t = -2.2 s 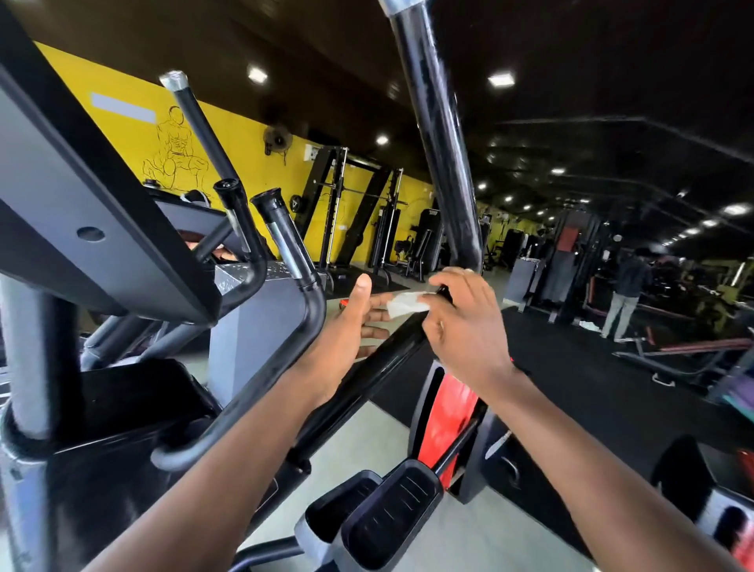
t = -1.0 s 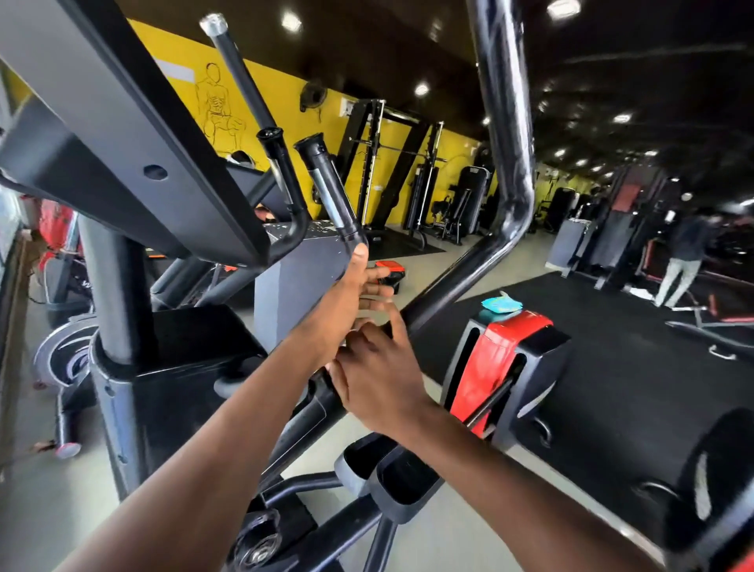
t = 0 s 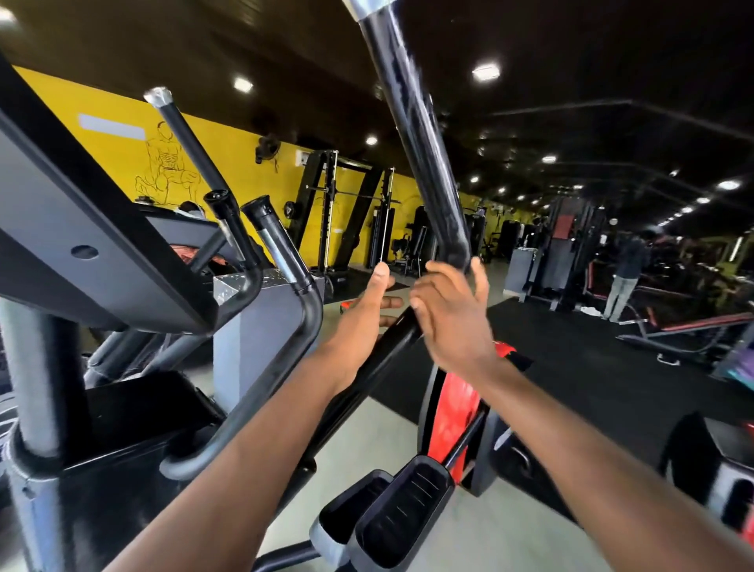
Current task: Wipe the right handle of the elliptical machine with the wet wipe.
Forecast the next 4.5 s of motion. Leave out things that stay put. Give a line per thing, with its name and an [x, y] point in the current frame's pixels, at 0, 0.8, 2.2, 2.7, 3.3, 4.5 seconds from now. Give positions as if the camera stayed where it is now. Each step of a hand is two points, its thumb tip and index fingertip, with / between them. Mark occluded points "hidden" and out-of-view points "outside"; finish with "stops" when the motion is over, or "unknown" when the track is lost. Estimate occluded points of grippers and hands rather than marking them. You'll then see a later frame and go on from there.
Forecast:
white wet wipe: hidden [450, 331] [409, 309] [356, 279] [299, 242] [257, 199]
left hand: [384, 262]/[404, 279] [448, 327]/[451, 311] [397, 309]/[403, 304] [352, 288]/[356, 284] [292, 266]/[290, 259] [280, 245]/[279, 248]
right hand: [420, 299]/[413, 296] [451, 348]/[445, 329] [407, 306]/[409, 303] [361, 286]/[355, 280] [303, 247]/[297, 237] [262, 203]/[248, 209]

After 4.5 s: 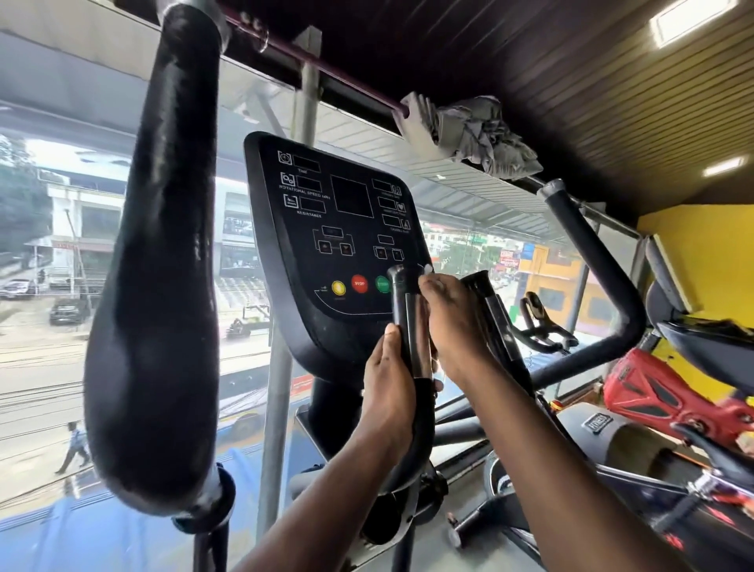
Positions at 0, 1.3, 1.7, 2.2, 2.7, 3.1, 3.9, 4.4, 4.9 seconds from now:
white wet wipe: [428, 271] hidden hidden [414, 394] [376, 434] [348, 462] [376, 476] [358, 482] hidden
left hand: [391, 323]/[430, 337] [344, 328]/[372, 338] [338, 334]/[364, 348] [418, 394]/[405, 362] [408, 418]/[400, 379] [349, 449]/[370, 462] [352, 456]/[373, 466] [346, 465]/[367, 466] [306, 468]/[325, 481]
right hand: [422, 274]/[414, 281] [386, 369]/[359, 354] [402, 399]/[365, 364] [397, 424]/[420, 352] [409, 404]/[397, 398] [412, 409]/[397, 412] [413, 410]/[404, 425] stops

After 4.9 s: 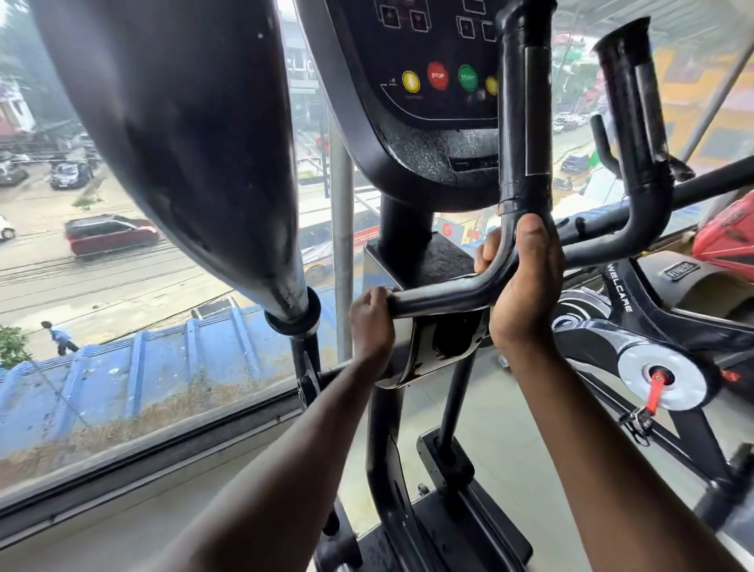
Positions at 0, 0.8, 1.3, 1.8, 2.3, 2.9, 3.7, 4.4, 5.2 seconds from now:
white wet wipe: hidden hidden hidden [542, 232] [531, 54] [531, 20] [540, 164] [537, 214] [508, 283]
left hand: [383, 290]/[403, 301] [373, 295]/[396, 290] [442, 270]/[453, 299] [530, 157]/[616, 228] [483, 80]/[545, 129] [499, 146]/[524, 179] [505, 162]/[513, 188] [512, 181]/[553, 220] [497, 224]/[529, 260]
right hand: [523, 217]/[506, 233] [522, 216]/[505, 224] [524, 212]/[509, 220] [531, 263]/[551, 219] [546, 61]/[548, 54] [532, 19]/[537, 14] [534, 186]/[528, 157] [529, 268]/[538, 218] [503, 302]/[492, 279]

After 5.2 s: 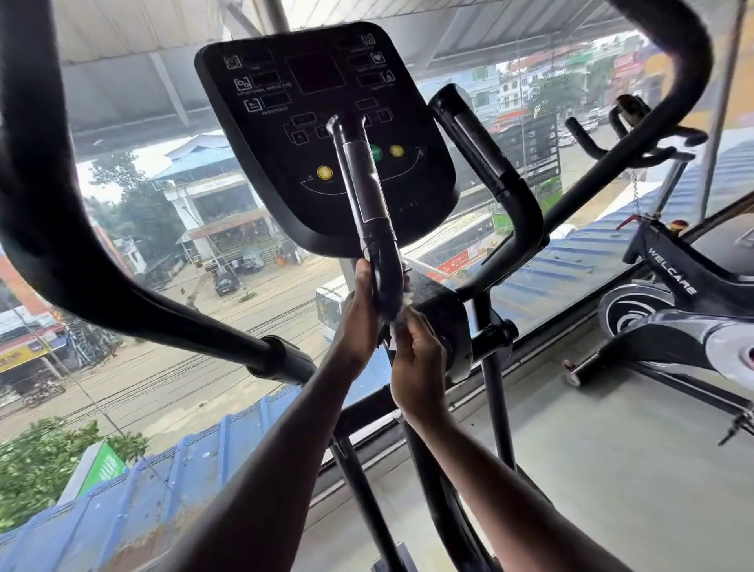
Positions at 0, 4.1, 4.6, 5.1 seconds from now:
white wet wipe: [404, 300] [370, 255] [347, 153] [325, 157]
left hand: [362, 260]/[410, 278] [377, 274]/[384, 296] [331, 208]/[386, 216] [321, 223]/[363, 230]
right hand: [402, 315]/[392, 300] [374, 265]/[365, 248] [347, 201]/[352, 138] [328, 174]/[323, 169]

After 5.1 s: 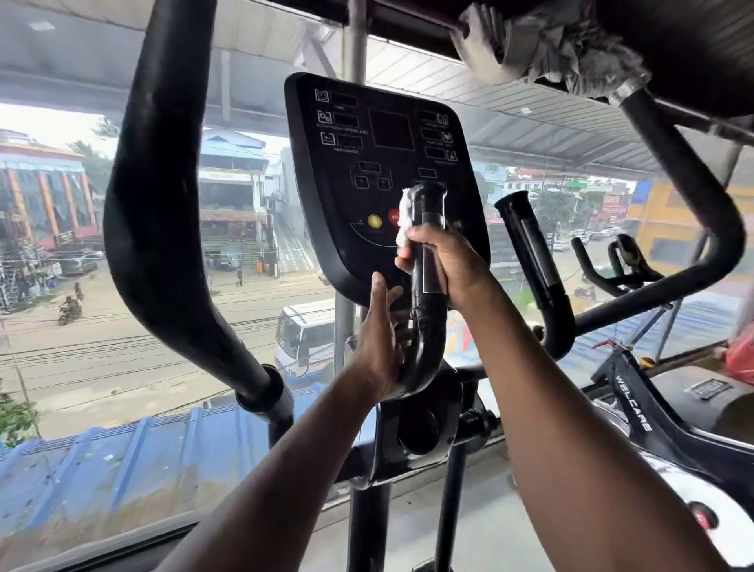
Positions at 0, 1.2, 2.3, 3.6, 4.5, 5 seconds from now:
white wet wipe: [405, 218] [367, 423] hidden hidden [529, 294] [525, 240]
left hand: [375, 275]/[403, 290] [384, 438]/[395, 439] [383, 366]/[406, 377] [343, 389]/[346, 387] [528, 226]/[540, 247] [491, 130]/[507, 186]
right hand: [402, 234]/[399, 228] [384, 415]/[361, 426] [409, 343]/[419, 336] [404, 346]/[413, 341] [554, 279]/[550, 263] [543, 211]/[532, 208]

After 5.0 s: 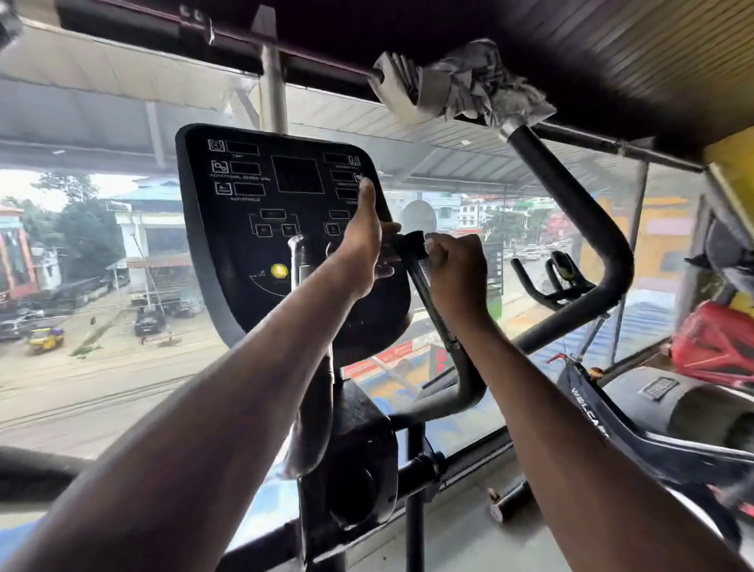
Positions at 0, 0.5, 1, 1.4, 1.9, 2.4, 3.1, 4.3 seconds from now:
white wet wipe: [422, 283] [416, 236] [422, 238] [428, 266] [431, 284] [453, 302] [430, 288] [405, 261]
left hand: [369, 175]/[403, 227] [349, 203]/[392, 244] [347, 235]/[397, 269] [365, 263]/[408, 291] [380, 302]/[415, 321] [391, 307]/[429, 327] [415, 336]/[468, 368] [394, 297]/[442, 299]
right hand: [440, 250]/[431, 247] [409, 267]/[400, 263] [401, 238]/[402, 255] [419, 260]/[418, 298] [411, 285]/[432, 260] [452, 293]/[437, 316] [418, 293]/[438, 267] [410, 284]/[417, 235]

